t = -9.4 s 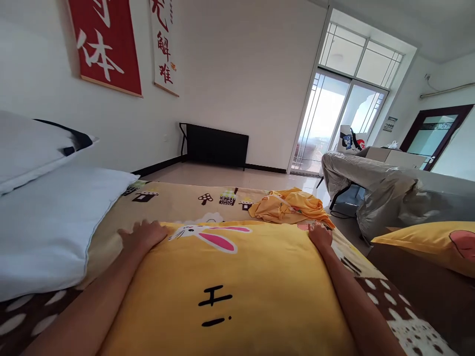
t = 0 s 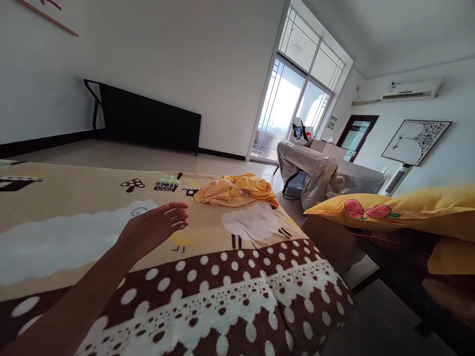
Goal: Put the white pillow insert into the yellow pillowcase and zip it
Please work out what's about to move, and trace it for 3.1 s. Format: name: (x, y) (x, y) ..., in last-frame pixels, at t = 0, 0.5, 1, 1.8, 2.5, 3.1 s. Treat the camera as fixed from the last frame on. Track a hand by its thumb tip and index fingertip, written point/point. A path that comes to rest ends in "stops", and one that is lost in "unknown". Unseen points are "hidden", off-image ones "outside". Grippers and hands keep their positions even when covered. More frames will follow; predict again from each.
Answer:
yellow rabbit-print pillowcase: (236, 190) (236, 190) (232, 193) (215, 222) (209, 224) (221, 224)
left hand: (168, 210)/(184, 208) (132, 216)/(145, 213) (125, 215)/(138, 213) (156, 251)/(176, 233) (167, 239)/(163, 243) (188, 265)/(208, 245)

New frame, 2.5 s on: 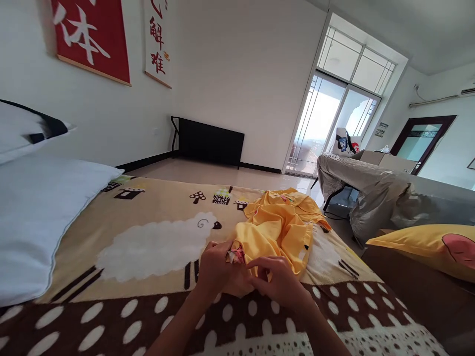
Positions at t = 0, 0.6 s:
yellow rabbit-print pillowcase: (271, 242) (283, 245)
left hand: (237, 255)/(234, 259) (262, 294)/(280, 272)
right hand: (252, 272)/(249, 266) (316, 224)/(314, 226)

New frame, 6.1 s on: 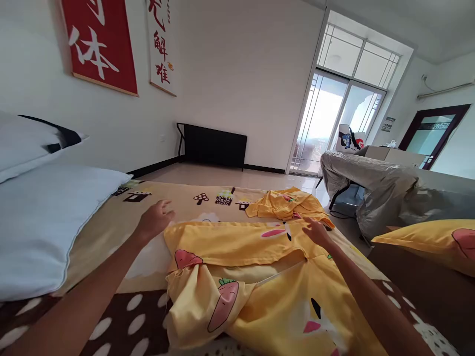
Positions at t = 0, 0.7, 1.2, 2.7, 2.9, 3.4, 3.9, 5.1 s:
yellow rabbit-print pillowcase: (263, 282) (266, 279) (274, 279) (274, 282) (274, 281) (272, 281) (272, 278) (274, 277)
left hand: (173, 210)/(169, 204) (196, 265)/(191, 278) (212, 287)/(230, 273) (210, 269)/(208, 275) (214, 256)/(213, 265) (210, 273)/(207, 279) (213, 268)/(205, 274) (211, 260)/(205, 270)
right hand: (303, 227)/(300, 220) (219, 280)/(210, 281) (238, 267)/(233, 271) (246, 255)/(242, 258) (235, 264)/(238, 265) (238, 261)/(240, 264) (220, 291)/(229, 289) (247, 247)/(245, 246)

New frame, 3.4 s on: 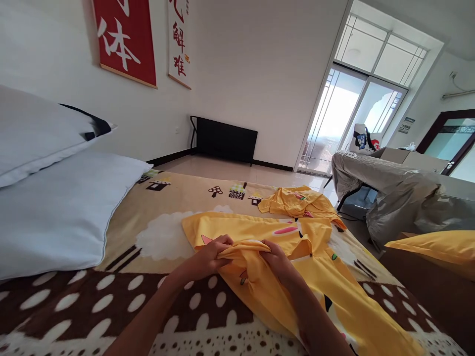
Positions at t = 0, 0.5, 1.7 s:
left hand: (234, 261)/(230, 267) (237, 257)/(227, 262) (237, 250)/(231, 258)
right hand: (258, 252)/(259, 255) (242, 279)/(249, 278) (266, 240)/(263, 239)

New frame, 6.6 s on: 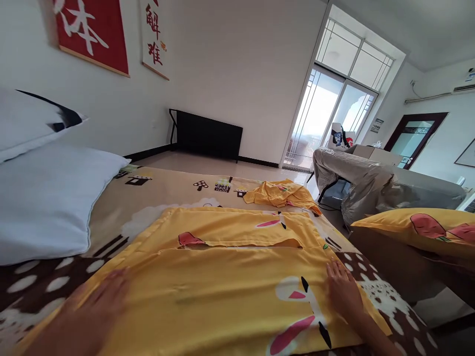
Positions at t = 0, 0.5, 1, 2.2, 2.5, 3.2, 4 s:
yellow rabbit-print pillowcase: (223, 277) (228, 278) (226, 279) (227, 281) (231, 281) (233, 268) (234, 262)
left hand: (121, 309)/(143, 285) (185, 302)/(197, 280) outside/(271, 334) (152, 281)/(157, 263) (210, 245)/(212, 237) (181, 210)/(167, 212) (176, 204)/(172, 206)
right hand: (327, 280)/(324, 263) (296, 291)/(295, 272) (288, 295)/(282, 275) (319, 266)/(319, 255) (282, 234)/(279, 231) (305, 219)/(311, 220) (307, 216)/(310, 216)

